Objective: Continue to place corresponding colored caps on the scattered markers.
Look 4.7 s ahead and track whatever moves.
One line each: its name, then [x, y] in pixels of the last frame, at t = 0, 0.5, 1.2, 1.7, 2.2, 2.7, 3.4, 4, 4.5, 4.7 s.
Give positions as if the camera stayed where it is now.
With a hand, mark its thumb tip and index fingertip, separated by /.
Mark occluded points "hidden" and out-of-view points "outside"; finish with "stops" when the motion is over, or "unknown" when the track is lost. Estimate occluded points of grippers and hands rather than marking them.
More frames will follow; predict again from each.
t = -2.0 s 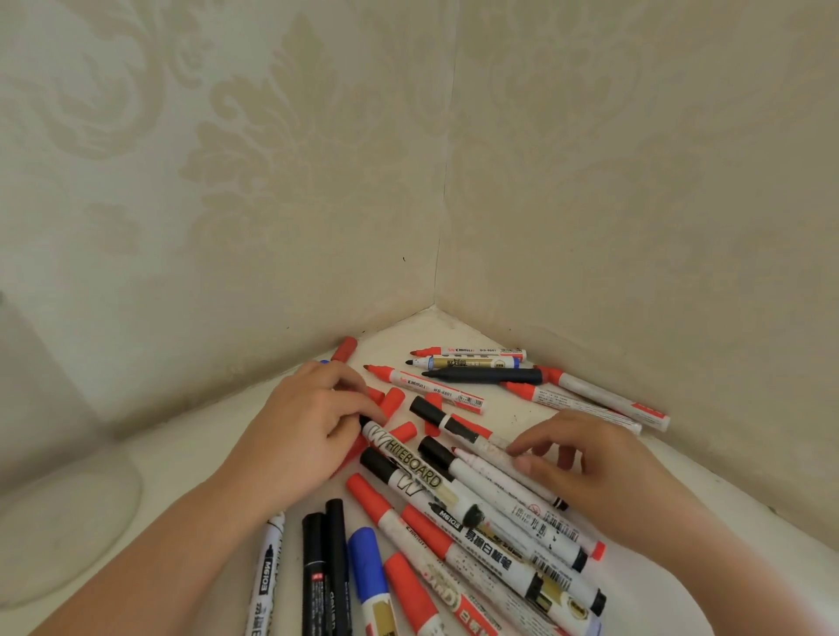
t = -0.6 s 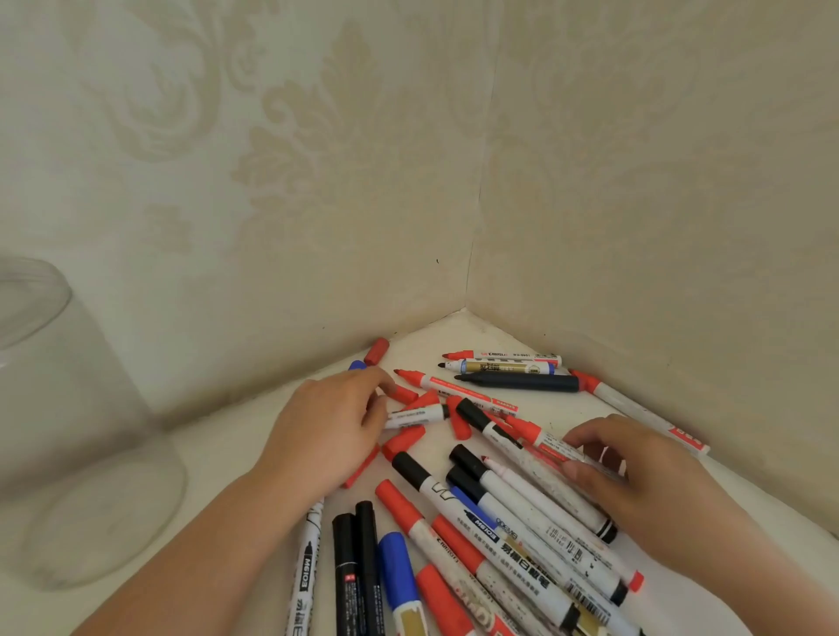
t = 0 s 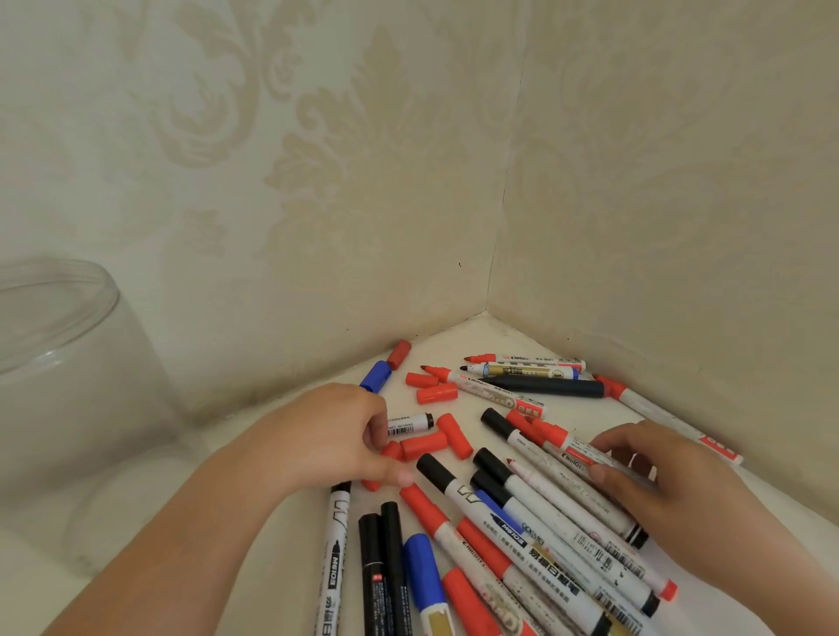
red marker with fine-print white barrel: [586, 455] [587, 455] [558, 459] [567, 470] [558, 480] [567, 540] stops
red marker cap: [384, 462] [404, 448] [449, 433] [494, 455] [484, 450] [482, 474] stops
slim white marker with red end: [590, 527] [590, 527] [590, 527] [590, 527] [590, 527] [590, 527] [590, 527] [566, 502] [569, 464] [572, 459]
red marker cap: [423, 445] [423, 445] [423, 445] [423, 445] [423, 445] [449, 430] [430, 411] [436, 393] [452, 409] [452, 411]
left hand: [420, 474]/[388, 441] [414, 460]/[411, 441] [472, 458]/[472, 433] [515, 465]/[516, 447] [470, 445]/[491, 404] [444, 431]/[458, 401] [425, 417]/[436, 402] [430, 393]/[438, 364] [444, 418]/[435, 387] [445, 420]/[437, 387]
right hand: [582, 464]/[589, 460] [580, 462]/[587, 458] [544, 474]/[533, 445] [541, 482]/[520, 459] [532, 489]/[527, 465] [619, 435]/[619, 449] [561, 486]/[568, 493] [555, 500]/[557, 495] [563, 487]/[573, 483] [562, 477]/[576, 476]

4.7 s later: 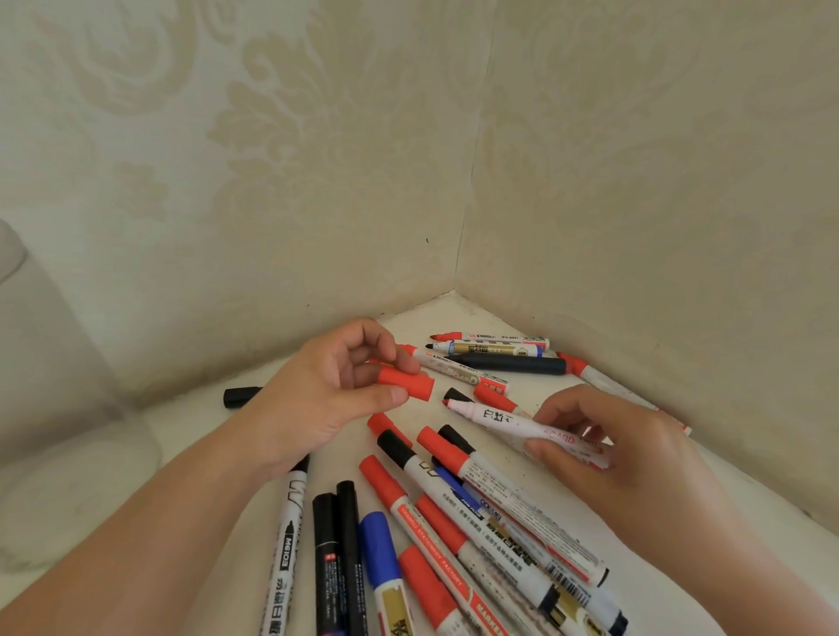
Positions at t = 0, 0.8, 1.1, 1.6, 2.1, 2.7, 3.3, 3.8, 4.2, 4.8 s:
slim white marker with red end: [531, 431] [526, 441] [526, 433] [515, 465] [522, 478] stops
red marker cap: [406, 382] [438, 407] [423, 390] [380, 373] [391, 380] [400, 384] [447, 399] [443, 398] [494, 397] [471, 421]
red marker with red-striped white barrel: [619, 391] [619, 391] [619, 391] [619, 391] [622, 416] [515, 422] [512, 424] [505, 428] [556, 420] [531, 465]
red marker cap: [387, 426] [387, 426] [387, 426] [387, 426] [387, 426] [387, 426] [387, 426] [387, 426] [387, 426] [374, 369]
left hand: [406, 396]/[397, 362] [445, 411]/[442, 388] [431, 390]/[431, 374] [389, 380]/[394, 359] [398, 380]/[405, 365] [403, 392]/[404, 367] [454, 390]/[467, 393] [462, 402]/[478, 385] [371, 397]/[407, 392] [391, 369]/[407, 349]
right hand: [521, 450]/[534, 448] [506, 464]/[494, 443] [504, 442]/[509, 436] [516, 447]/[526, 453] [619, 417]/[620, 388] [525, 430]/[489, 393] [522, 431]/[487, 398] [509, 432]/[482, 408] [556, 424]/[533, 397] [530, 418]/[517, 423]

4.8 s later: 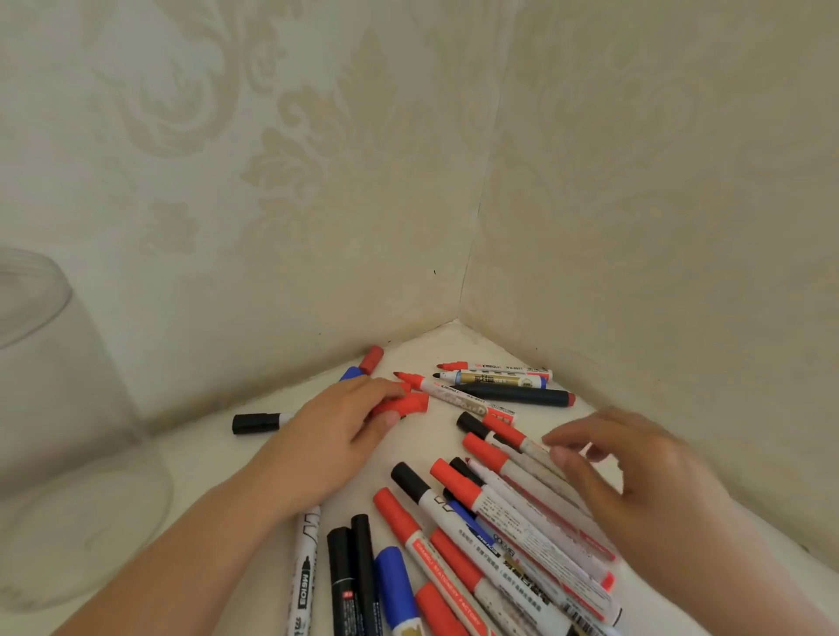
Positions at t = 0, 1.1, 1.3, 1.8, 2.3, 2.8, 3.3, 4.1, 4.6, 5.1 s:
red marker with logo on white barrel: [455, 396] [502, 437] [507, 439] [515, 444] [528, 451] [570, 418] [575, 458] stops
red marker cap: [400, 407] [382, 396] [393, 425] [400, 432] [453, 433] [503, 393] [524, 431] stops
red marker with logo and red stripe: [494, 370] [494, 370] [494, 370] [494, 370] [494, 370] [494, 370] [494, 370] [489, 375] [525, 377] [552, 444]
left hand: [404, 401]/[419, 380] [385, 417]/[387, 392] [406, 450]/[392, 425] [413, 459]/[400, 428] [463, 440]/[453, 433] [451, 426]/[479, 386] [383, 393]/[408, 399] [341, 370]/[370, 373] [376, 386]/[402, 383] [411, 422]/[422, 405]
right hand: [543, 453]/[532, 459] [526, 467]/[512, 453] [530, 459]/[501, 433] [533, 459]/[505, 436] [546, 470]/[504, 440] [571, 424]/[560, 418] [587, 447]/[568, 451] [497, 368]/[491, 360] [535, 373]/[513, 380] [562, 445]/[539, 434]

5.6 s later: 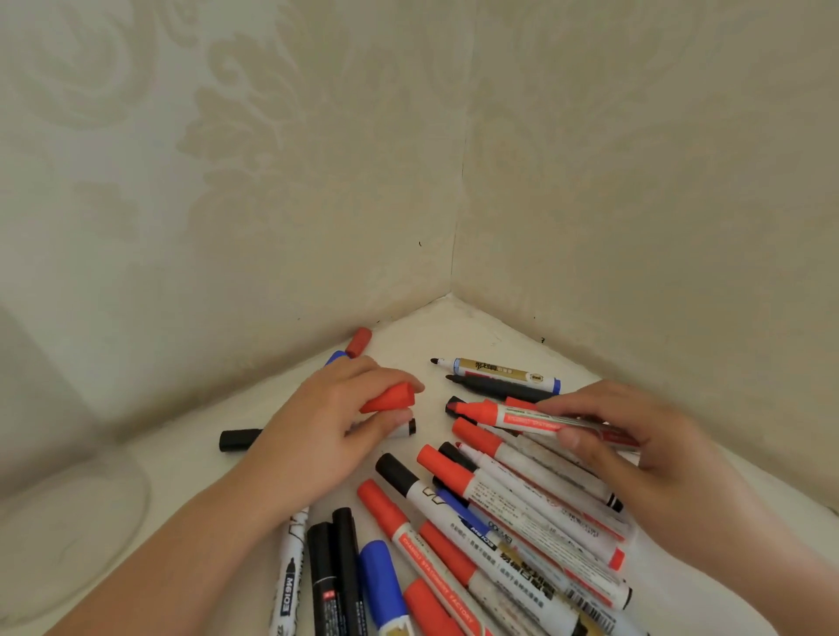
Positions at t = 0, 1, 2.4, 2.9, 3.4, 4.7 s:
slim white marker with red end: [540, 505] [540, 505] [540, 505] [513, 486] [529, 434] [521, 451]
red marker with logo and red stripe: [544, 422] [527, 451] [582, 401] [588, 409] stops
red marker cap: [389, 399] [453, 445] [549, 376] [557, 366] stops
slim red marker cap: hidden hidden [368, 433] [368, 398] [391, 396] [442, 428]
left hand: [418, 411]/[438, 388] [473, 464]/[441, 452] [372, 426]/[371, 423] [376, 407]/[389, 383] [404, 410]/[417, 389] [456, 439]/[475, 409]
right hand: [561, 433]/[524, 409] [524, 464]/[490, 428] [587, 420]/[573, 409] [516, 516]/[509, 496] [540, 478]/[557, 480] [531, 459]/[500, 443]

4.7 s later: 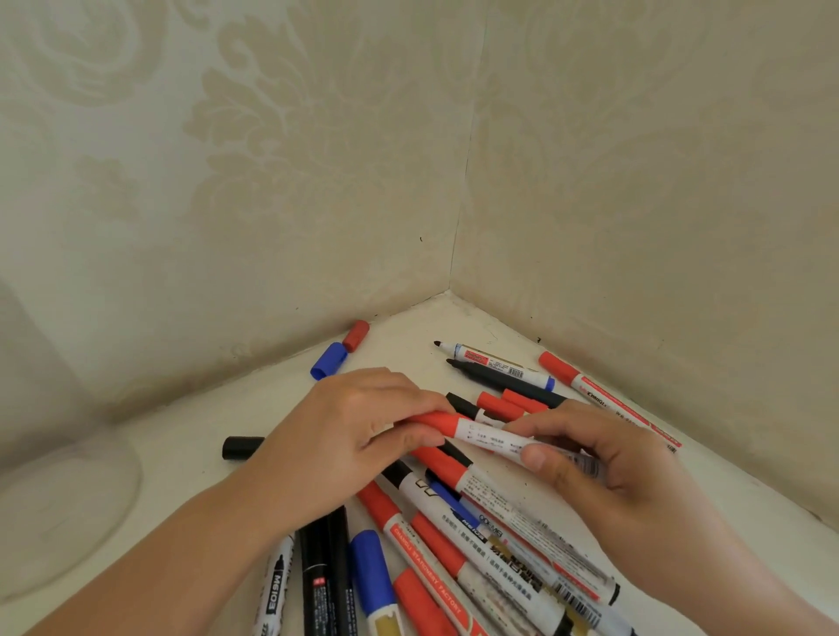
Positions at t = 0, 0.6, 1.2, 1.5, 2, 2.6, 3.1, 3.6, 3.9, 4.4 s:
slim white marker with red end: [514, 446] [538, 469] [542, 506] stops
slim red marker cap: [437, 421] [468, 441] stops
dark gray marker with red end: [514, 384] [514, 384] [513, 386] [507, 379] [531, 376] [507, 388] [502, 403] [500, 418] [485, 429] [568, 392]
dark red marker cap: [355, 336] [355, 336] [355, 336] [355, 336] [362, 354] [372, 383] [391, 395] [411, 417] [402, 422] [474, 377]
left hand: [451, 431]/[471, 403] [338, 360]/[358, 351] [318, 357]/[341, 341] [320, 356]/[347, 340] [378, 324]/[360, 318] [388, 396]/[395, 369] [405, 402]/[422, 376] [424, 418]/[432, 397] [418, 424]/[423, 409] [375, 392]/[395, 364]
right hand: [525, 454]/[494, 437] [540, 480]/[541, 488] [556, 391]/[541, 380] [527, 402]/[516, 380] [561, 385]/[546, 366] [547, 402]/[532, 378] [539, 417]/[521, 386] [554, 421]/[514, 392] [542, 430]/[500, 409] [581, 395]/[571, 381]

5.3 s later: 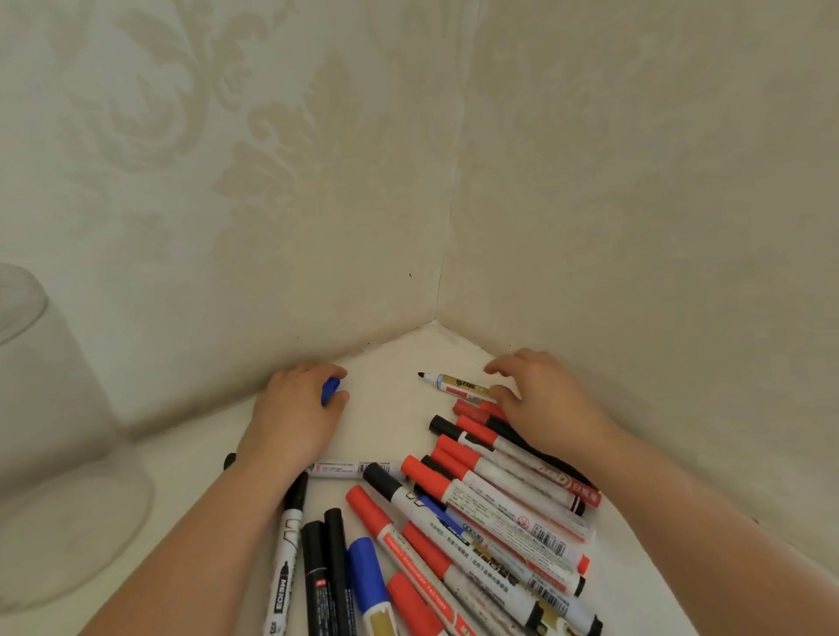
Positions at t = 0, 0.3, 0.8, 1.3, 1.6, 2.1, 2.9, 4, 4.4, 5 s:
blue marker with gold and white barrel: [469, 391] [440, 385] [503, 415] [553, 416] [541, 419] [540, 425] [551, 436] [537, 453] [543, 465] [554, 485]
blue marker cap: [329, 389] [333, 388] [338, 349] [424, 384] [420, 388] [438, 395] [467, 426] [467, 432] [487, 439] [487, 439]
left hand: [339, 389]/[345, 369] [325, 391]/[352, 357] [353, 355]/[360, 329] [446, 403]/[448, 378] [429, 393]/[427, 374] [448, 402]/[445, 379] [500, 435]/[507, 422] [448, 419]/[464, 401] outside/[442, 539] [411, 558]/[406, 487]
right hand: [490, 378]/[481, 361] [433, 371]/[453, 379] [483, 433]/[469, 404] [521, 447]/[518, 419] [519, 446]/[497, 417] [515, 451]/[497, 416] [531, 461]/[503, 406] [522, 450]/[500, 411] [484, 576]/[434, 475] [426, 572]/[407, 503]

